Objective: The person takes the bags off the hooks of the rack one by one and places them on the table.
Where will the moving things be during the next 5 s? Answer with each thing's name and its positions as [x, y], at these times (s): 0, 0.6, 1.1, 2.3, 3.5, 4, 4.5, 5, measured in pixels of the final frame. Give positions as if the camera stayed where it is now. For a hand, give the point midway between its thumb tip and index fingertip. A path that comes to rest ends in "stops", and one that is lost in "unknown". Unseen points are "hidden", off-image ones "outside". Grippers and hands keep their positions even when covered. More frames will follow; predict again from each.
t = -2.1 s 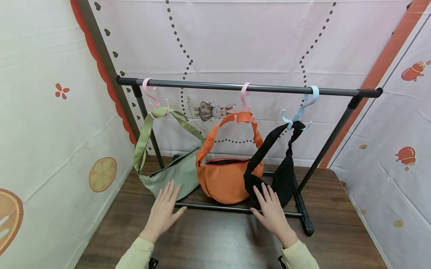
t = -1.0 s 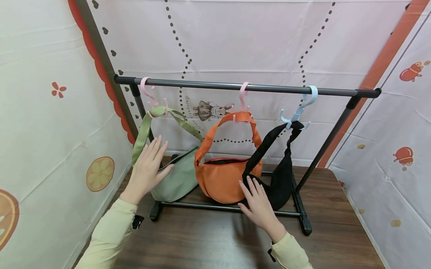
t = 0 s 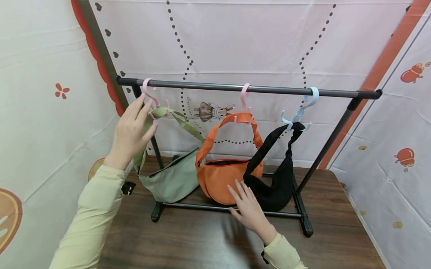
left hand: [149, 111] [143, 87] [144, 85] stops
right hand: [225, 197] [220, 202] [215, 204] [187, 170] [177, 123] [172, 109] [171, 110] [170, 104]

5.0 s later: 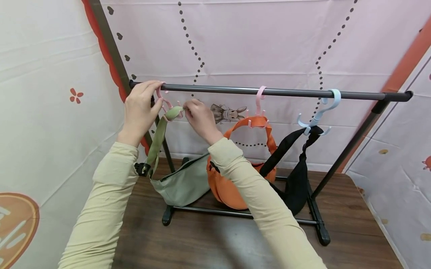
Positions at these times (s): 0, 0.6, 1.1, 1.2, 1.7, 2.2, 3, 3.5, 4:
sage green shoulder bag: [185, 183] [185, 182] [185, 182] [186, 182] [185, 184] [186, 186] [186, 193] [184, 195] [179, 199]
left hand: [158, 88] [159, 88] [160, 89] [161, 89] [161, 89] [154, 97] [152, 173] [155, 203] [147, 205]
right hand: [182, 108] [181, 100] [174, 98] [174, 98] [174, 97] [175, 103] [174, 106] [172, 108] [177, 110]

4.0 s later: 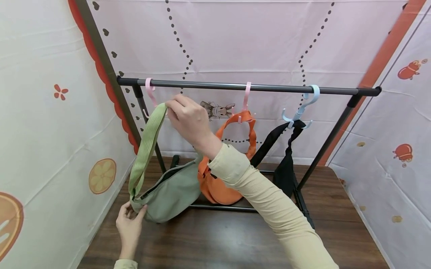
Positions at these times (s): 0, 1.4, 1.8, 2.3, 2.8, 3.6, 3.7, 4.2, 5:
sage green shoulder bag: [170, 194] [157, 207] [155, 210] [153, 213] [152, 216] [147, 219] [146, 219] [143, 223] [138, 227]
left hand: [137, 202] [116, 213] [110, 217] [107, 219] [108, 219] [99, 222] [97, 223] [89, 227] [82, 230]
right hand: [167, 105] [181, 120] [176, 131] [172, 144] [168, 154] [178, 188] [179, 195] [186, 203] [176, 201]

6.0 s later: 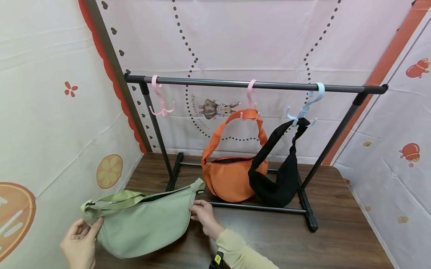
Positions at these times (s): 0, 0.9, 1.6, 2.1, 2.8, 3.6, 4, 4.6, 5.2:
sage green shoulder bag: [145, 225] [150, 218] [154, 219] [155, 219] [159, 217] [194, 212] stops
left hand: [93, 215] [100, 202] [106, 210] [108, 217] [109, 211] [145, 174] [169, 159] [193, 135] [223, 104]
right hand: [187, 207] [183, 209] [182, 214] [181, 215] [182, 219] [193, 207] [200, 199] [214, 192] [220, 190]

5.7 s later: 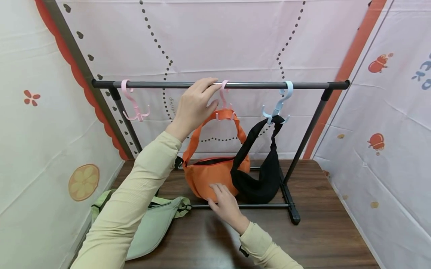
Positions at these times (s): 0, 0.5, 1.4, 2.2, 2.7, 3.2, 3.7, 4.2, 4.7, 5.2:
orange shoulder bag: [213, 177] [213, 177] [213, 177] [213, 177] [213, 179] [214, 180] [221, 172] [218, 180] stops
left hand: [216, 91] [223, 87] [221, 87] [221, 86] [222, 86] [223, 86] [223, 87] [217, 86] [207, 133] [202, 178]
right hand: [205, 193] [208, 194] [227, 146] [231, 113] [234, 114] [235, 103] [232, 93] [229, 94] [226, 98] [227, 98]

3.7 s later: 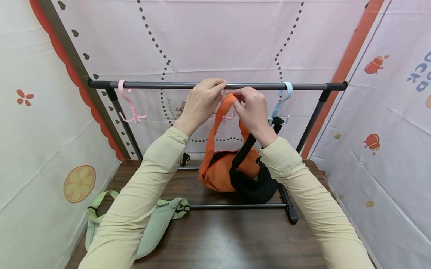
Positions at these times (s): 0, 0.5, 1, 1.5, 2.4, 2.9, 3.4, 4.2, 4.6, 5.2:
orange shoulder bag: [220, 173] [217, 181] [217, 184] [217, 183] [215, 181] [211, 183] [204, 185] [204, 187] [205, 192] [204, 193]
left hand: [222, 88] [217, 87] [206, 134] [201, 179] [193, 192] [183, 188] [170, 187] stops
right hand: [231, 94] [228, 94] [225, 98] [226, 99] [225, 104] [227, 113] [231, 120] [229, 127] [220, 139] [218, 148]

